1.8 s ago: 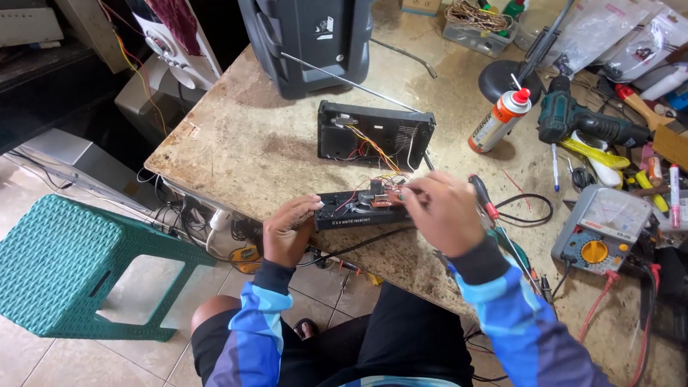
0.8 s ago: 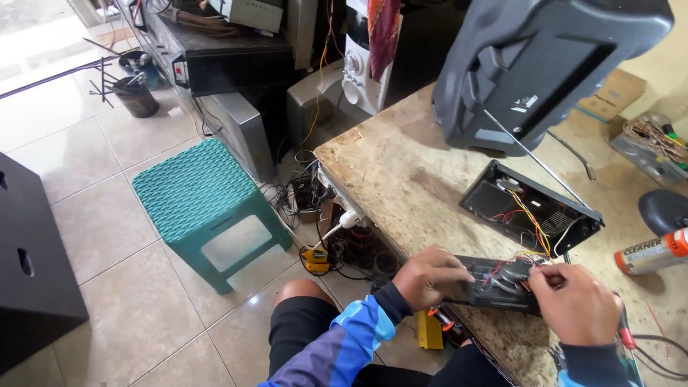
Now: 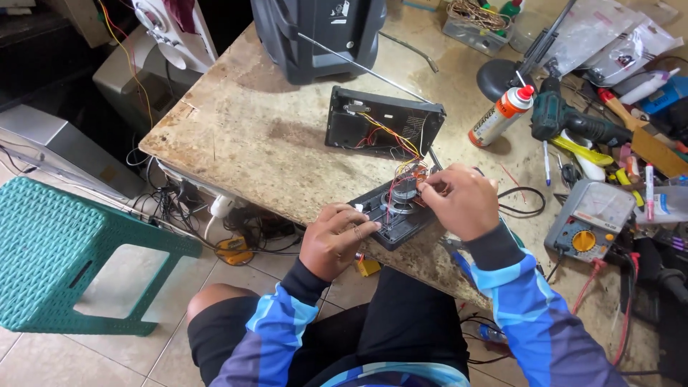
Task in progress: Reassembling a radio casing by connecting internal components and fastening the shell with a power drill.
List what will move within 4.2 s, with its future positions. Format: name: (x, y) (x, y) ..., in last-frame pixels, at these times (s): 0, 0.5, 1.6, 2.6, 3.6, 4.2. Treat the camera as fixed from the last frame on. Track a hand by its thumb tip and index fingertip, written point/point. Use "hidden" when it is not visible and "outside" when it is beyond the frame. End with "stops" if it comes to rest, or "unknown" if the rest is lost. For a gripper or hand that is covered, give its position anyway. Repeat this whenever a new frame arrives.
radio front panel with speaker and circuit board: (400, 206) (398, 206) (382, 172) stops
left hand: (363, 229)/(378, 227) (363, 227)/(376, 225) (339, 181)/(327, 162) stops
right hand: (424, 188)/(427, 186) (428, 185)/(432, 181) (418, 190)/(426, 183) (418, 174)/(427, 164) (418, 168)/(431, 168) (419, 168)/(433, 167)

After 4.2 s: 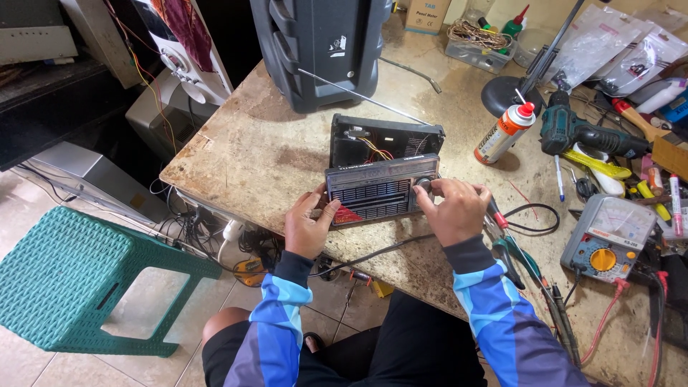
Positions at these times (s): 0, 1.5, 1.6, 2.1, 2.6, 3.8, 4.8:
radio front panel with speaker and circuit board: (382, 191) (390, 196) (393, 195) (390, 197) (380, 197) (366, 210) (358, 202)
black radio back shell with antenna: (387, 141) (387, 141) (387, 141) (387, 141) (387, 141) (383, 162) (381, 179)
left hand: (337, 202)/(328, 185) (339, 207)/(334, 188) (337, 204)/(334, 186) (345, 202)/(310, 191) (373, 177)/(313, 186) (346, 204)/(328, 183) (344, 177)/(328, 160)
right hand: (419, 188)/(433, 186) (458, 186)/(460, 172) (451, 196)/(452, 178) (450, 209)/(452, 196) (446, 224)/(451, 193) (408, 165)/(390, 155) (394, 210)/(390, 175)

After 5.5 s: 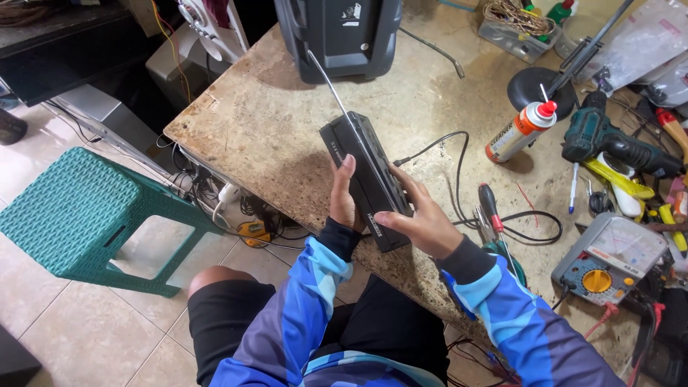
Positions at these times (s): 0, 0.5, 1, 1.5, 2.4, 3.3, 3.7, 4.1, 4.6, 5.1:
radio front panel with speaker and circuit board: (358, 187) (352, 189) (361, 187) (365, 185) (332, 177) (345, 155) (329, 134) (340, 138) (361, 147) (362, 153)
black radio back shell with antenna: (378, 172) (373, 174) (384, 173) (384, 176) (365, 175) (375, 170) (353, 158) (356, 167) (370, 181) (370, 186)
left hand: (352, 157)/(343, 136) (354, 158)/(368, 147) (362, 158)/(340, 131) (362, 155)/(341, 127) (369, 153)/(356, 133) (325, 175)/(303, 156) (335, 199)/(294, 165) (317, 200)/(300, 168) (331, 197)/(317, 166) (329, 191)/(310, 167)
right hand: (373, 217)/(388, 161) (368, 224)/(386, 165) (381, 213)/(394, 160) (383, 215)/(396, 160) (392, 223)/(403, 199) (375, 218)/(368, 201) (344, 205)/(340, 189) (374, 312)/(365, 303) (421, 166)/(415, 148) (418, 167)/(411, 156)

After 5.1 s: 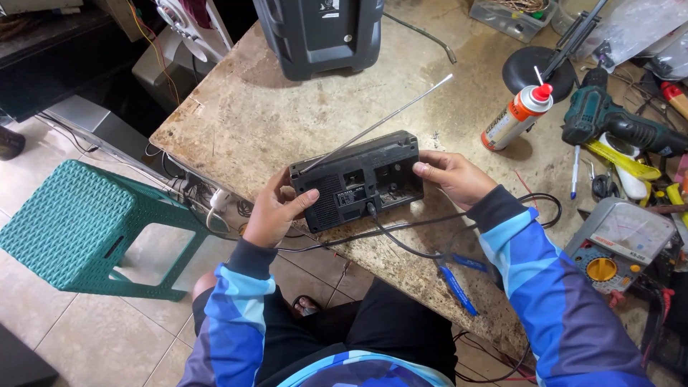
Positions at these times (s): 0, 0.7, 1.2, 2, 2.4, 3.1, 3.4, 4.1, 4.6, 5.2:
radio front panel with speaker and circuit board: (349, 151) (346, 152) (350, 160) (309, 195) (311, 200) (320, 201) (318, 208) stops
black radio back shell with antenna: (359, 184) (369, 159) (370, 164) (376, 161) (377, 169) (377, 168) (384, 164) (354, 165) (341, 168) (347, 168)
left hand: (316, 192)/(297, 168) (355, 217)/(305, 198) (359, 242)/(322, 223) (285, 182)/(299, 189) (282, 179)/(315, 181) (283, 196)/(277, 192) (291, 200)/(275, 193) (337, 180)/(321, 162) (330, 182)/(322, 169) (337, 179)/(335, 172)
right hand: (408, 162)/(400, 150) (336, 235)/(376, 200) (341, 214)/(345, 182) (370, 209)/(370, 176) (391, 222)/(374, 197) (399, 221)/(377, 195) (417, 217)/(393, 198) (381, 213)/(363, 195) (356, 214)/(350, 194) (363, 211)/(373, 177)

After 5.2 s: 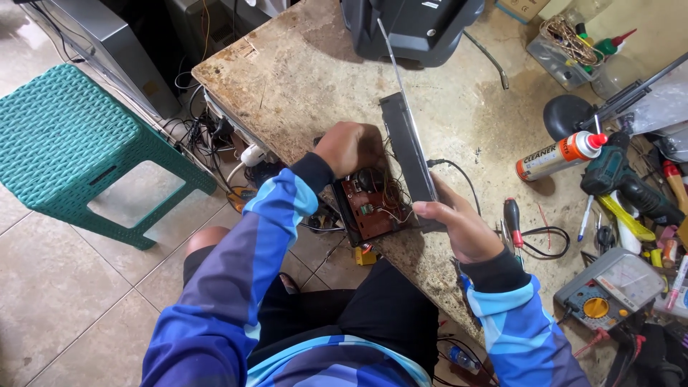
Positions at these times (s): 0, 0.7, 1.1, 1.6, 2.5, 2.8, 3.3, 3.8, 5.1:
radio front panel with speaker and circuit board: (365, 191) (365, 191) (365, 191) (365, 191) (365, 191) (365, 191) (365, 191) (330, 181) (377, 180)
black radio back shell with antenna: (410, 159) (416, 163) (422, 161) (413, 161) (387, 165) (385, 165) (365, 167) (362, 170) (409, 169)
left hand: (386, 167)/(388, 159) (374, 171)/(378, 165) (381, 167)/(381, 160) (385, 170)/(386, 161) (359, 172)/(350, 162) (367, 161)/(362, 157) (323, 198)/(318, 192) (340, 203)/(332, 194) (382, 170)/(410, 174)
right hand: (422, 205)/(426, 174) (425, 206)/(422, 183) (424, 201)/(440, 173) (414, 199)/(440, 172) (374, 208)/(414, 169) (380, 206)/(421, 170) (347, 222)/(403, 166) (345, 222)/(398, 170) (389, 231)/(440, 177)

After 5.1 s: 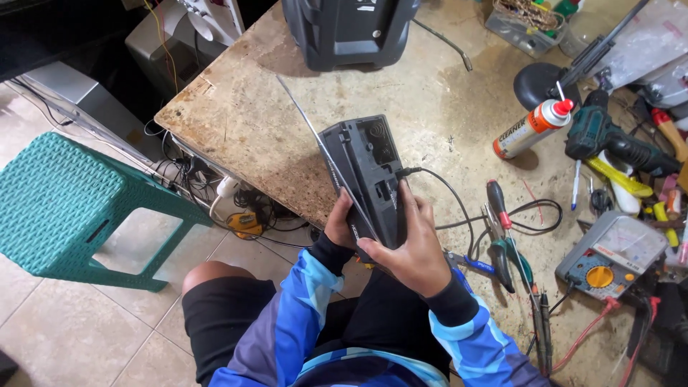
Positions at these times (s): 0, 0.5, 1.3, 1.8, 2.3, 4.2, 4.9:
radio front panel with speaker and circuit board: (342, 193) (343, 191) (361, 176) (353, 146) (352, 166) hidden hidden
black radio back shell with antenna: (371, 177) (374, 182) (372, 172) (355, 166) (350, 183) (358, 204) (358, 204)
green and black cordless drill: (605, 138) (605, 138) (605, 138) (605, 138) (605, 138) hidden (597, 308)
left hand: (346, 183)/(377, 181) (346, 176)/(381, 166) (363, 164)/(341, 150) (355, 127)/(351, 126) (350, 142)/(349, 153) (439, 156)/(444, 154) (508, 170)/(512, 165)
right hand: (357, 244)/(403, 179) (369, 240)/(400, 175) (350, 227)/(405, 180) (390, 366)/(371, 307) (662, 193)/(665, 171) unknown

